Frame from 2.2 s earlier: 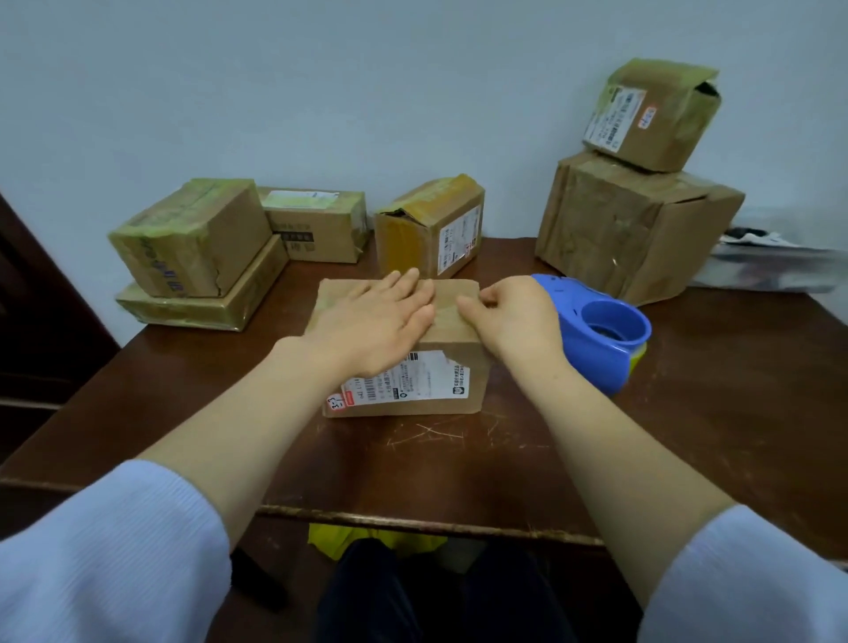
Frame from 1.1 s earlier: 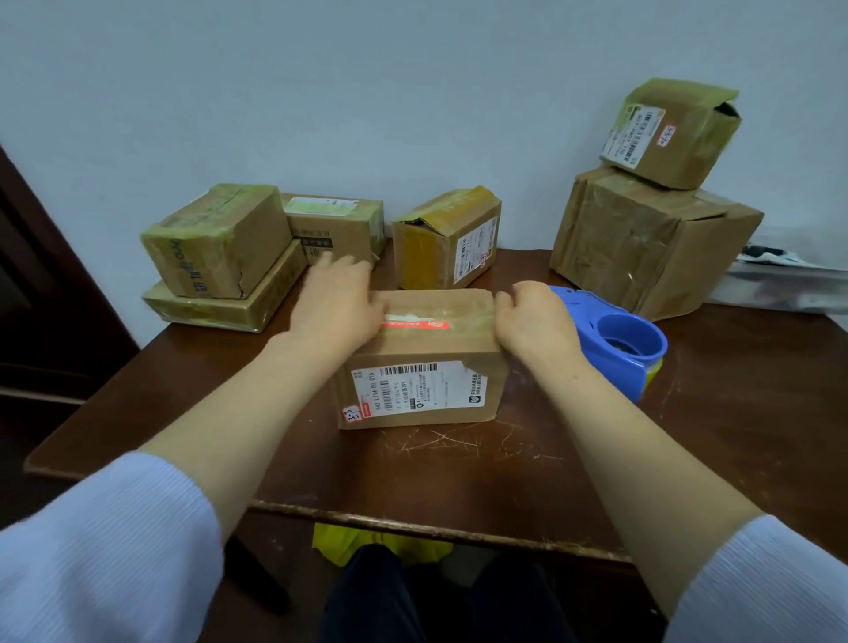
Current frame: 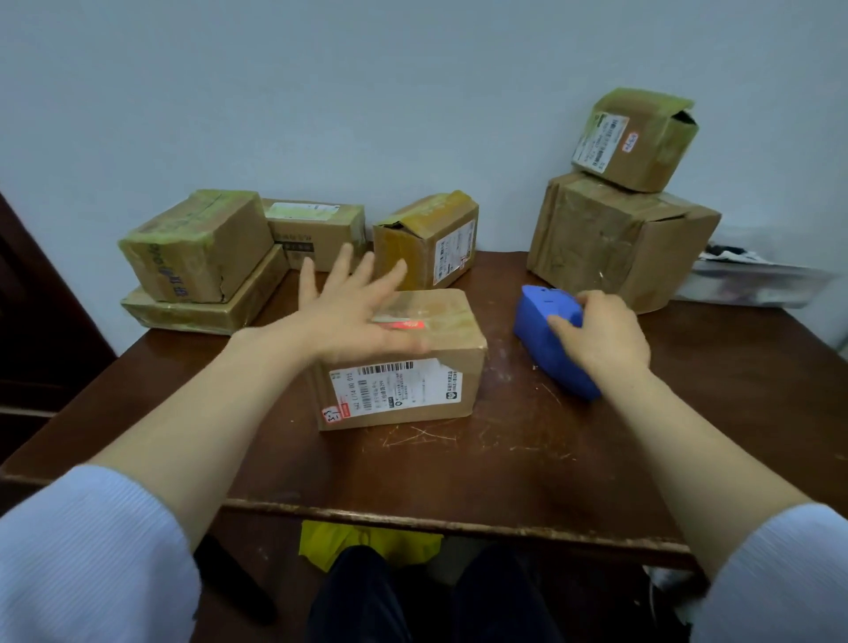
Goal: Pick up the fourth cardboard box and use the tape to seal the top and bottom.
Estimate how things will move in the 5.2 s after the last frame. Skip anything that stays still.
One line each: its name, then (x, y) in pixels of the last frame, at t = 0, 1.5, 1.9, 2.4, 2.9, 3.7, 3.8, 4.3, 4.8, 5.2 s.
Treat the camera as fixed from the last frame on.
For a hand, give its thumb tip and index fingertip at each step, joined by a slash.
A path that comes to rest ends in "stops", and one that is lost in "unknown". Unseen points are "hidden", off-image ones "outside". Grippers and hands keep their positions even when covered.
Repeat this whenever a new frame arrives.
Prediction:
cardboard box with red sticker on its seam: (400, 359) (424, 367) (424, 367) (424, 367) (424, 367) (424, 367) (414, 368) (391, 359) stops
blue tape dispenser with tape roll: (559, 339) (574, 308) (589, 358) (568, 372) (557, 379) (558, 386) (554, 385) (522, 358) (537, 376) (552, 353)
left hand: (433, 341)/(399, 257) (472, 262)/(465, 257) (442, 245)/(435, 260) (442, 250)/(435, 268) (438, 262)/(430, 279) (459, 285)/(456, 270) (458, 364)/(437, 284) (441, 349)/(415, 265) (435, 351)/(417, 262) (448, 331)/(419, 265)
right hand: (555, 313)/(581, 304) (574, 308)/(567, 307) (603, 351)/(579, 364) (564, 364)/(568, 383) (552, 370)/(551, 389) (575, 390)/(565, 327) (571, 386)/(558, 327) (506, 410)/(535, 294) (528, 410)/(518, 307) (512, 346)/(519, 339)

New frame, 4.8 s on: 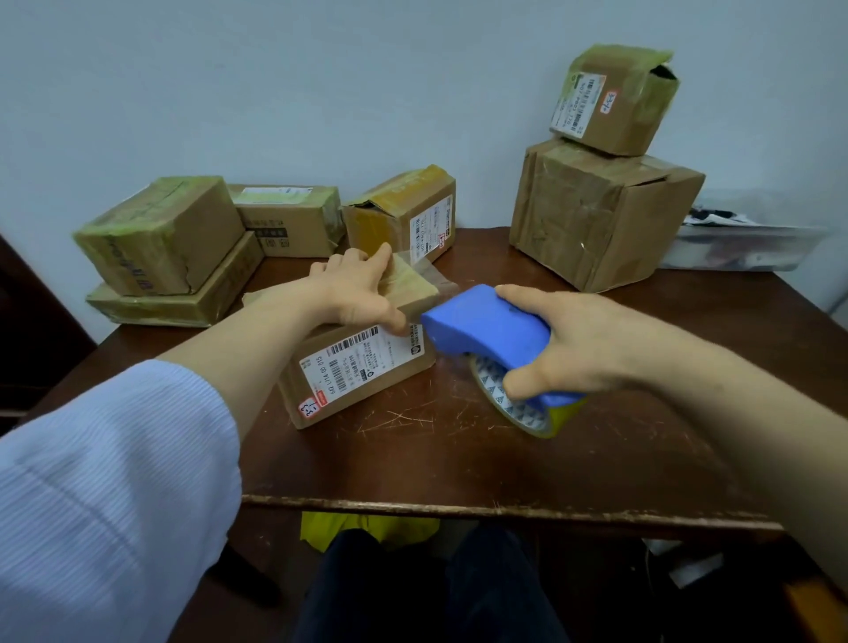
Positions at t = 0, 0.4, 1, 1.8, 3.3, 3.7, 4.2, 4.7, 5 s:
cardboard box with red sticker on its seam: (347, 342) (347, 341) (348, 335) (379, 370) (367, 365) (368, 369) (347, 295) (311, 266) (313, 280)
blue tape dispenser with tape roll: (504, 351) (510, 327) (527, 292) (533, 299) stops
left hand: (408, 331)/(388, 240) (418, 310)/(390, 243) (411, 313)/(387, 240) (350, 269)/(332, 298) (327, 269)/(323, 297) (329, 273)/(317, 307) (321, 212)/(323, 252) (319, 254)/(302, 210) (330, 278)/(310, 255)
right hand: (495, 387)/(488, 281) (474, 321)/(484, 314) (511, 316)/(542, 258) (403, 264)/(425, 293) (390, 264)/(411, 295) (390, 268)/(409, 293) (392, 204)/(420, 251) (396, 241)/(396, 205) (400, 269)/(398, 236)

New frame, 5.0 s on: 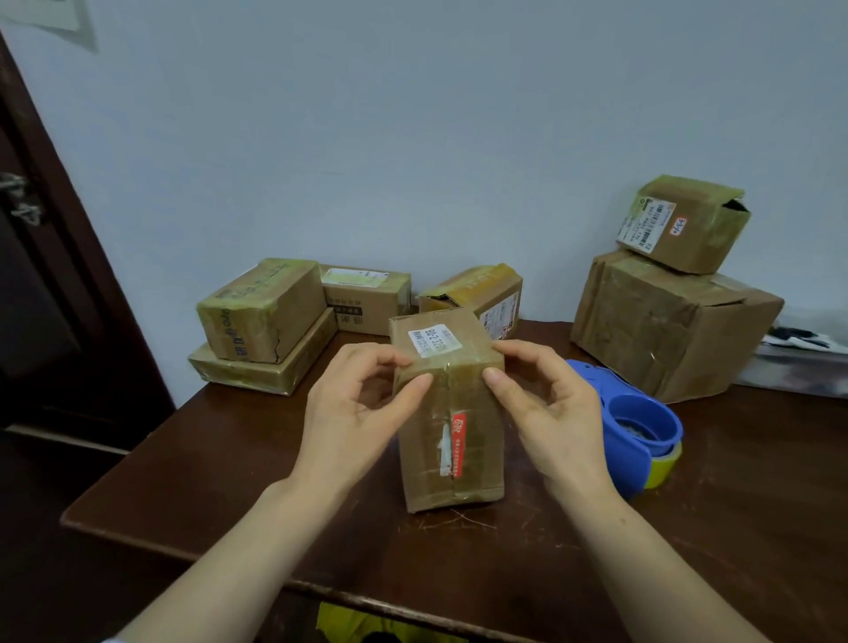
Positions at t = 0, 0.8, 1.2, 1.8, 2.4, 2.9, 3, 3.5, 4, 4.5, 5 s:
cardboard box with red sticker on its seam: (449, 408) (450, 431) (450, 432) (455, 430) (454, 430) (458, 427) (457, 429) (455, 430) (451, 428) (455, 429) (410, 424)
left hand: (426, 380)/(414, 360) (427, 381)/(426, 384) (429, 373)/(388, 329) (429, 367)/(446, 346) (453, 370)/(455, 355) (424, 360)/(427, 346) (447, 379)/(430, 326) (438, 423)/(453, 390) (444, 425)/(453, 398) (432, 436)/(443, 386) (333, 389)/(316, 366)
right hand: (489, 377)/(492, 348) (480, 387)/(496, 409) (480, 381)/(505, 349) (488, 371)/(476, 348) (467, 375)/(471, 351) (507, 367)/(489, 342) (483, 405)/(487, 340) (500, 418)/(484, 385) (505, 420)/(487, 403) (522, 409)/(514, 382) (479, 415)/(492, 382)

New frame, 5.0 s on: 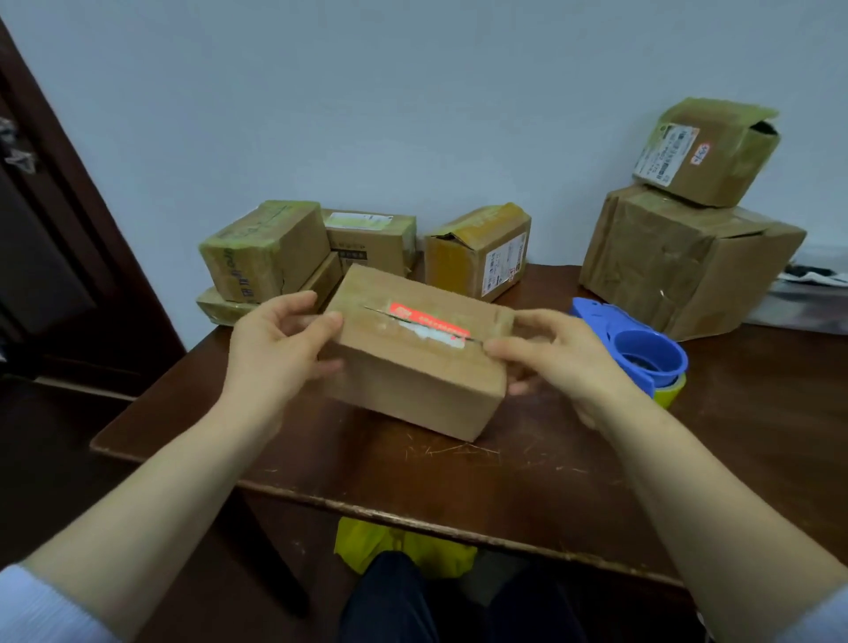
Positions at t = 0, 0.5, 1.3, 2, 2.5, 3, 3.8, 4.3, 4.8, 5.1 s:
cardboard box with red sticker on its seam: (415, 353) (413, 374) (424, 377) (439, 381) stops
blue tape dispenser with tape roll: (633, 351) (633, 351) (622, 348) (659, 318) (631, 326) (613, 325) (621, 361) (608, 363) stops
left hand: (338, 319)/(321, 299) (464, 383)/(458, 305) (499, 363)/(476, 300) (513, 258)/(530, 310) (523, 227)/(535, 267) (495, 283)/(497, 268) (479, 258)/(469, 262) (469, 271)/(464, 274) (470, 277)/(464, 280) (473, 282)/(458, 290)
right hand: (484, 344)/(497, 315) (502, 322)/(498, 304) (576, 361)/(622, 367) (675, 279)/(646, 298) (634, 294)/(614, 322) (608, 302)/(593, 324) (594, 337)/(588, 371) (578, 340)/(585, 373) (583, 346)/(582, 376) (580, 349)/(583, 379)

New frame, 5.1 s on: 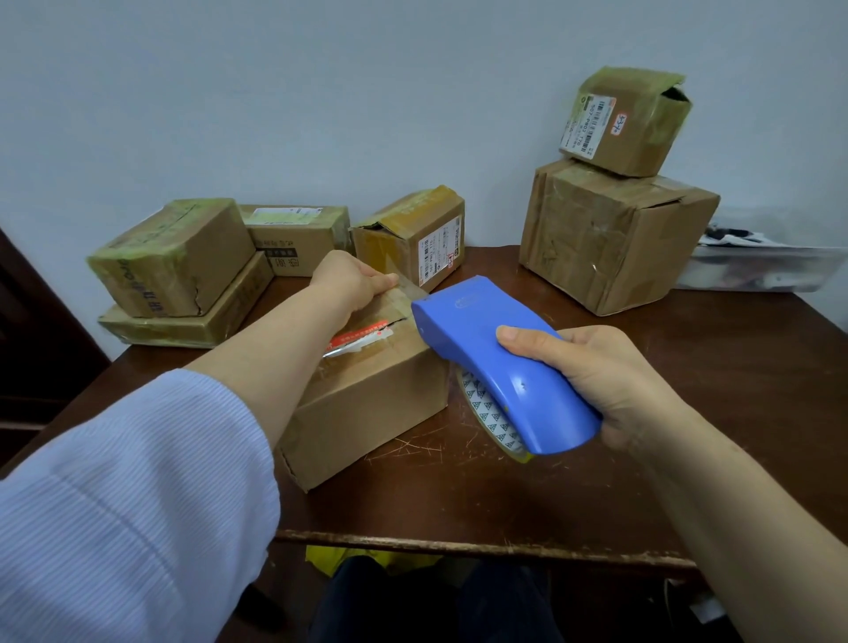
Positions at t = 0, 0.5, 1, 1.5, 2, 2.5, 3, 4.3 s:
cardboard box with red sticker on its seam: (366, 379) (367, 377) (356, 390) (355, 395) (353, 395) (352, 396) (352, 397) (400, 412)
blue tape dispenser with tape roll: (504, 367) (505, 370) (498, 369) (490, 372) (528, 413) (516, 416) (519, 416) (548, 335)
left hand: (400, 273)/(387, 282) (382, 274)/(359, 265) (432, 375)/(402, 274) (423, 371)/(404, 277) (424, 371)/(405, 276) (434, 355)/(408, 280) (452, 344)/(409, 279) (349, 297)/(324, 339)
right hand: (497, 340)/(506, 370) (499, 346)/(502, 378) (498, 341)/(504, 296) (479, 424)/(511, 290) (523, 483)/(519, 328) (491, 443)/(479, 331) (461, 434)/(459, 394) (411, 283)/(434, 317)

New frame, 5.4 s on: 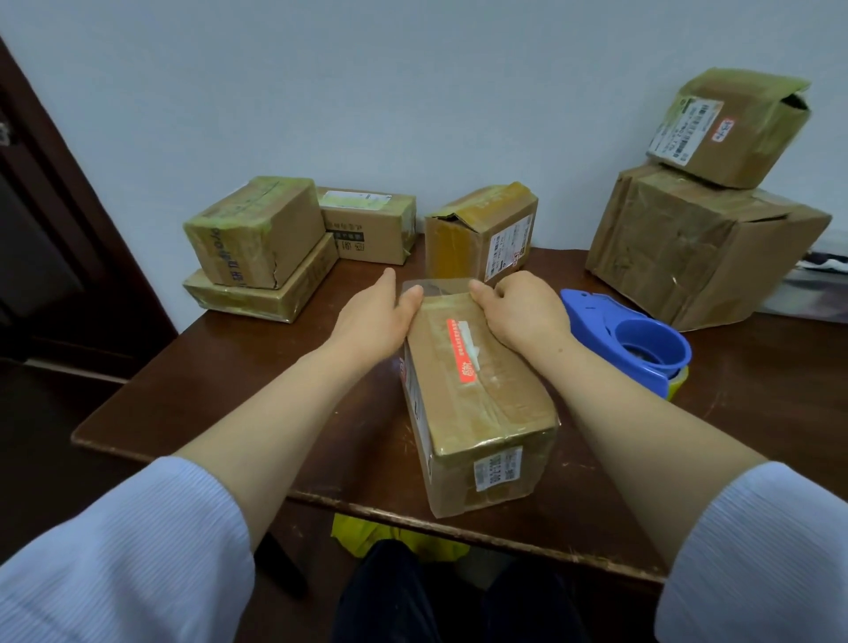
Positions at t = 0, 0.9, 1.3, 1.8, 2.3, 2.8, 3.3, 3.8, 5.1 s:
cardboard box with red sticker on its seam: (473, 400) (479, 397) (484, 395) (467, 367) (471, 369) (465, 294) (464, 334) (480, 337) (481, 340)
left hand: (417, 283)/(386, 262) (461, 257)/(462, 302) (430, 296)/(429, 287) (419, 283)/(430, 304) (424, 283)/(437, 298) (452, 262)/(409, 201) (417, 311)/(423, 298) (443, 303)/(441, 293) (442, 292)/(460, 297)
right hand: (473, 278)/(498, 315) (491, 312)/(489, 328) (500, 313)/(499, 325) (489, 221)/(478, 274) (495, 272)/(497, 257) (492, 249)/(537, 194) (489, 329)/(511, 292) (521, 301)/(540, 306) (545, 284)/(533, 258)

